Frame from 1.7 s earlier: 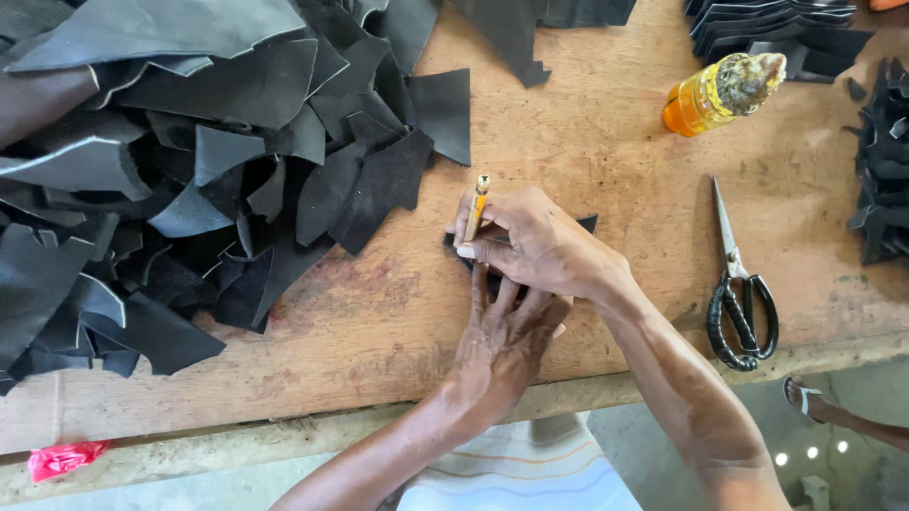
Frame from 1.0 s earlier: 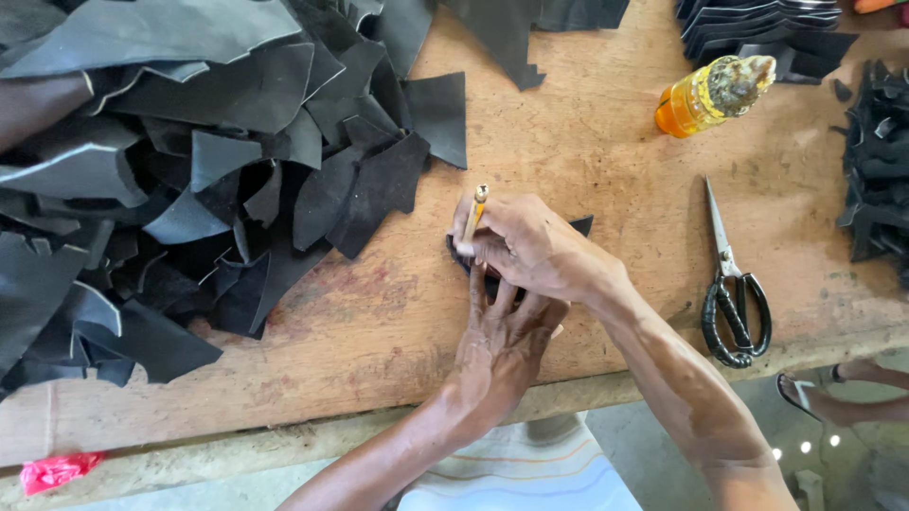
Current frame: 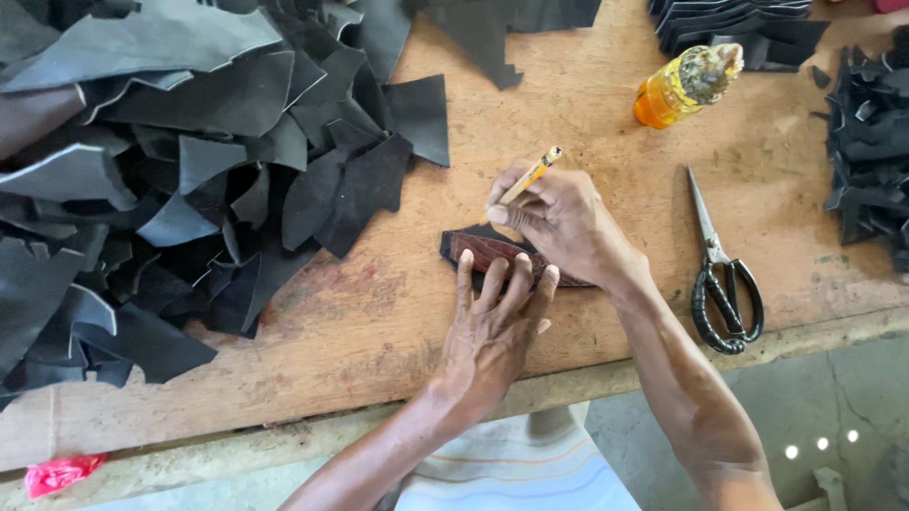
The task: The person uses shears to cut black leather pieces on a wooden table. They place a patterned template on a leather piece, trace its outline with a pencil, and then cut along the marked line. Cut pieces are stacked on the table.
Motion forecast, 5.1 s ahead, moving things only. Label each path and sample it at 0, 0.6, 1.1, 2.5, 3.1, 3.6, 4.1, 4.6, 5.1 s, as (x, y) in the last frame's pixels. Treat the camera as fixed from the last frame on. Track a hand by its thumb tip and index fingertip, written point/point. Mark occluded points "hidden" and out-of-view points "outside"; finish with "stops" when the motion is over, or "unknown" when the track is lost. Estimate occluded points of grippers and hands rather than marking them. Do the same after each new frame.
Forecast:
yellow pencil: (527, 179) (522, 211) (508, 202) (526, 208) (588, 227) (614, 231) (612, 230) (626, 232) (639, 231)
brown patterned template: (497, 257) (485, 252) (487, 250) (500, 254) (519, 256) (531, 258) (534, 257) (539, 257) (542, 259)
notched black leather piece: hidden hidden hidden hidden (546, 228) (564, 230) stops
angular black leather piece: (469, 244) (465, 245) (465, 250) (471, 247) (483, 240) (488, 242) stops
left hand: (544, 322)/(549, 269) (547, 329)/(550, 274) (546, 329)/(554, 273) (554, 333)/(555, 273) (556, 331)/(560, 261) (564, 327)/(565, 265) (564, 325)/(567, 261) (572, 326)/(573, 262) (588, 329)/(595, 264)
right hand: (494, 216)/(497, 202) (496, 231)/(491, 220) (483, 226)/(480, 216) (502, 229)/(501, 217) (554, 243)/(553, 232) (586, 248)/(585, 236) (579, 243)/(578, 232) (594, 246)/(594, 234) (610, 245)/(608, 232)

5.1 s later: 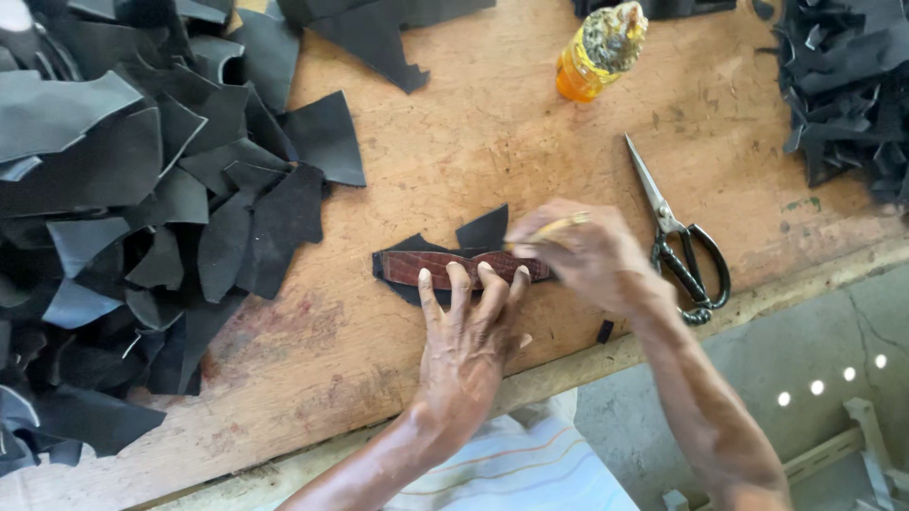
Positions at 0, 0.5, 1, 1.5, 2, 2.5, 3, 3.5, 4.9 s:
yellow pencil: (550, 230) (597, 235) (547, 237) (610, 245) (617, 249) (606, 256) (609, 274) (596, 294) (497, 313)
brown patterned template: (467, 270) (467, 268) (470, 271) (477, 272) (479, 273) (481, 273) (533, 278) (526, 285) (445, 286)
notched black leather piece: (490, 237) (495, 238) (493, 237) (503, 243) (509, 241) (509, 237) (520, 254) (527, 260) (545, 282)
angular black leather piece: (413, 264) (415, 262) (416, 265) (420, 269) (417, 268) (414, 265) (428, 286) (441, 306) (421, 306)
left hand: (526, 334)/(520, 267) (526, 335)/(521, 270) (528, 336)/(524, 270) (493, 326)/(524, 268) (514, 295)/(528, 282) (503, 293)/(541, 273) (504, 280)/(537, 271) (490, 280)/(536, 275) (564, 249)/(512, 269)
right hand: (524, 249)/(518, 237) (562, 255)/(564, 240) (521, 252)/(517, 240) (572, 258)/(579, 245) (578, 264)/(585, 253) (574, 276)/(580, 267) (574, 292)/(580, 278) (551, 302)/(548, 293) (471, 314)/(463, 298)

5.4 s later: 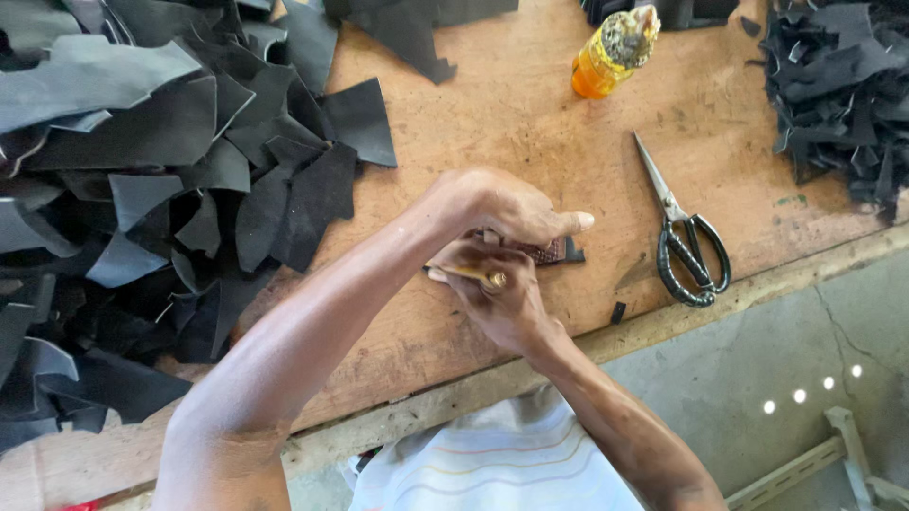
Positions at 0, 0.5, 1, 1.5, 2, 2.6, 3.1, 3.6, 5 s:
yellow pencil: (466, 273) (521, 256) (665, 241) (672, 209) (704, 194) (733, 183) (621, 188) (600, 184) (568, 201)
brown patterned template: (518, 248) (505, 247) (545, 246) (532, 247) (557, 242) (631, 192) stops
notched black leather piece: (565, 253) (570, 248) (557, 229) (528, 210) (527, 220) (526, 236) (518, 233) (513, 230) (515, 226)
angular black leather piece: (458, 269) (448, 266) (493, 262) (481, 228) (479, 227) (469, 226) (453, 226) (449, 222) (439, 216)
left hand: (593, 224)/(547, 230) (583, 218)/(532, 240) (516, 256)/(557, 250) (505, 258)/(527, 221) (505, 275)/(516, 195) (506, 276)/(511, 233) (501, 278)/(507, 234) stops
right hand: (451, 271)/(445, 265) (476, 275)/(471, 261) (548, 281)/(549, 274) (553, 268)/(565, 226) (599, 254)/(598, 217) (587, 226)/(579, 224) (535, 224)/(539, 216) (525, 227)/(532, 220) (518, 252)/(522, 242)

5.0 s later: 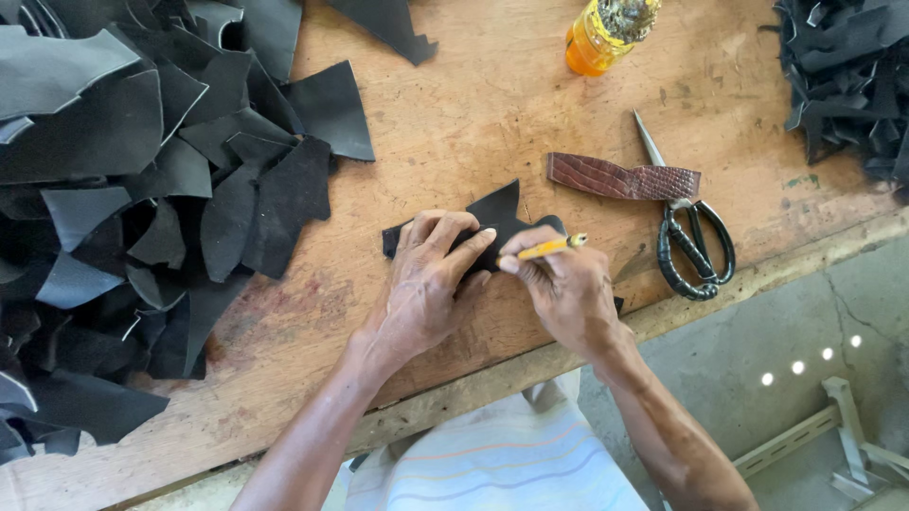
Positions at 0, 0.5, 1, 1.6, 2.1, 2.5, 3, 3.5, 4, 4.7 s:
yellow pencil: (544, 248) (544, 236) (565, 177) (527, 149) stops
black-handled shears: (677, 204) (677, 204) (677, 204) (684, 206) (685, 221) (702, 246) (810, 224) (554, 313) (538, 291) (560, 296)
notched black leather piece: (501, 227) (498, 224) (513, 237) (526, 233) (481, 203) (449, 215) (396, 189) (430, 175) (444, 199) (453, 170)
angular black leather piece: (405, 240) (406, 238) (390, 269) stops
left hand: (484, 282)/(488, 234) (485, 283)/(491, 235) (442, 302)/(439, 239) (510, 256)/(490, 201) (477, 205)/(471, 191) (438, 209)/(429, 194) (375, 177)/(367, 167) (412, 192)/(388, 168) (434, 210)/(413, 184) (427, 175)/(437, 154)
right hand: (506, 256)/(510, 245) (505, 246)/(514, 241) (552, 219)/(567, 220) (689, 257)/(727, 235) (701, 275)/(702, 250) (701, 303)/(716, 285) (775, 283)/(798, 275) (545, 376)/(547, 360) (518, 334)/(529, 335) (536, 353)/(543, 343)

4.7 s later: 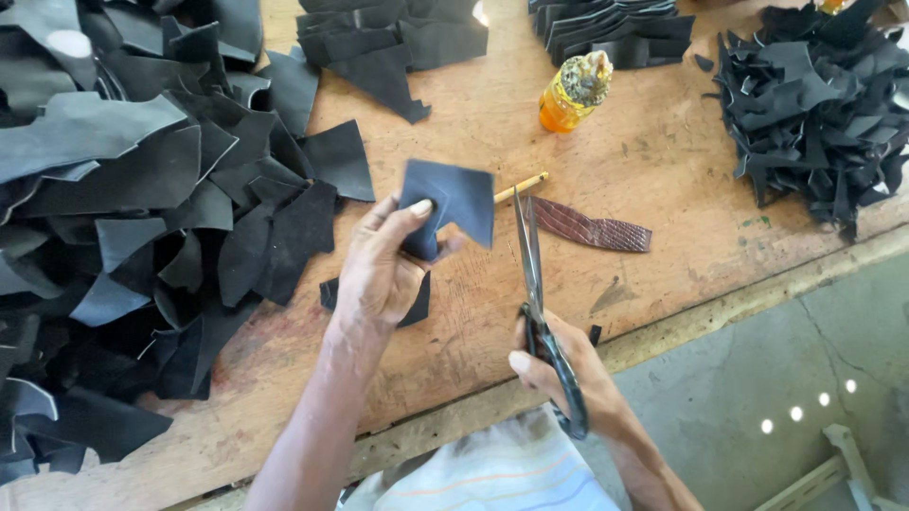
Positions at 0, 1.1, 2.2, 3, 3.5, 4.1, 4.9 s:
black-handled shears: (535, 312) (469, 302) (471, 303) (465, 304) (463, 295) (470, 297) (467, 286)
notched black leather piece: (442, 204) (425, 185) (425, 186) (425, 194) (431, 191) (433, 194) (447, 203)
left hand: (420, 208)/(428, 191) (430, 224)/(424, 189) (429, 220)/(427, 193) (420, 209)/(419, 188) (420, 212)/(427, 194) (422, 213)/(430, 195) (431, 213)/(441, 205)
right hand: (514, 360)/(522, 354) (458, 350)/(480, 353) (463, 346)/(478, 354) (460, 353)/(483, 363) (456, 337)/(475, 344) (466, 340)/(476, 348) (460, 329)/(476, 336)

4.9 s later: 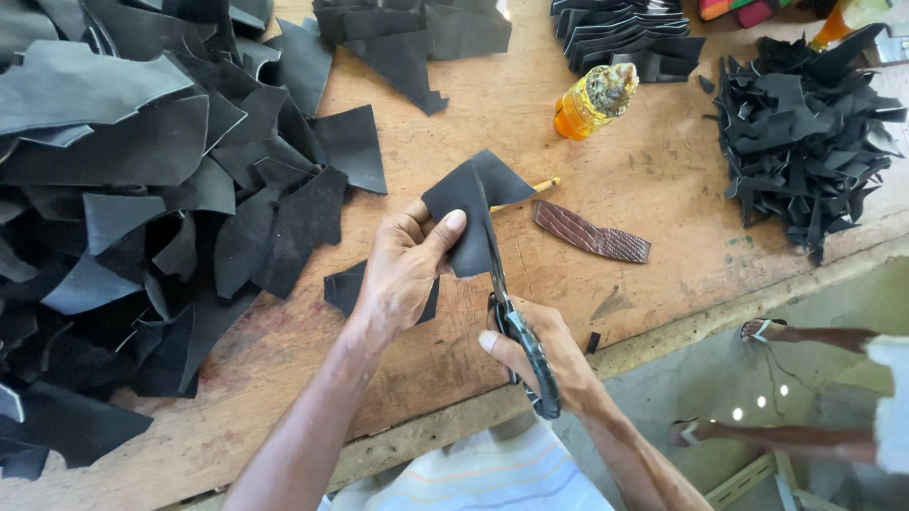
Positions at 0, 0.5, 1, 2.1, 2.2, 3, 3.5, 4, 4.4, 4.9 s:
black-handled shears: (501, 294) (507, 300) (511, 292) (515, 315) (514, 315) (509, 313) (507, 311) (510, 300) (509, 305) (505, 309)
notched black leather piece: (473, 204) (474, 211) (487, 235) (463, 242) (463, 242) (461, 240) (460, 235) (469, 239) (467, 241) (466, 247)
left hand: (460, 215)/(468, 206) (464, 221)/(476, 214) (484, 237)/(497, 227) (468, 231)/(478, 232) (468, 233)/(478, 233) (461, 222)/(475, 229) (456, 218)/(472, 225) (467, 225)/(482, 228) stops
right hand: (485, 336)/(499, 344) (495, 342)/(498, 349) (492, 331)/(502, 338) (504, 363)/(522, 364) (503, 364)/(522, 365) (505, 361)/(513, 363) (501, 355)/(510, 363) (500, 348)/(508, 349) (502, 350)/(507, 352) (491, 347)/(507, 358)

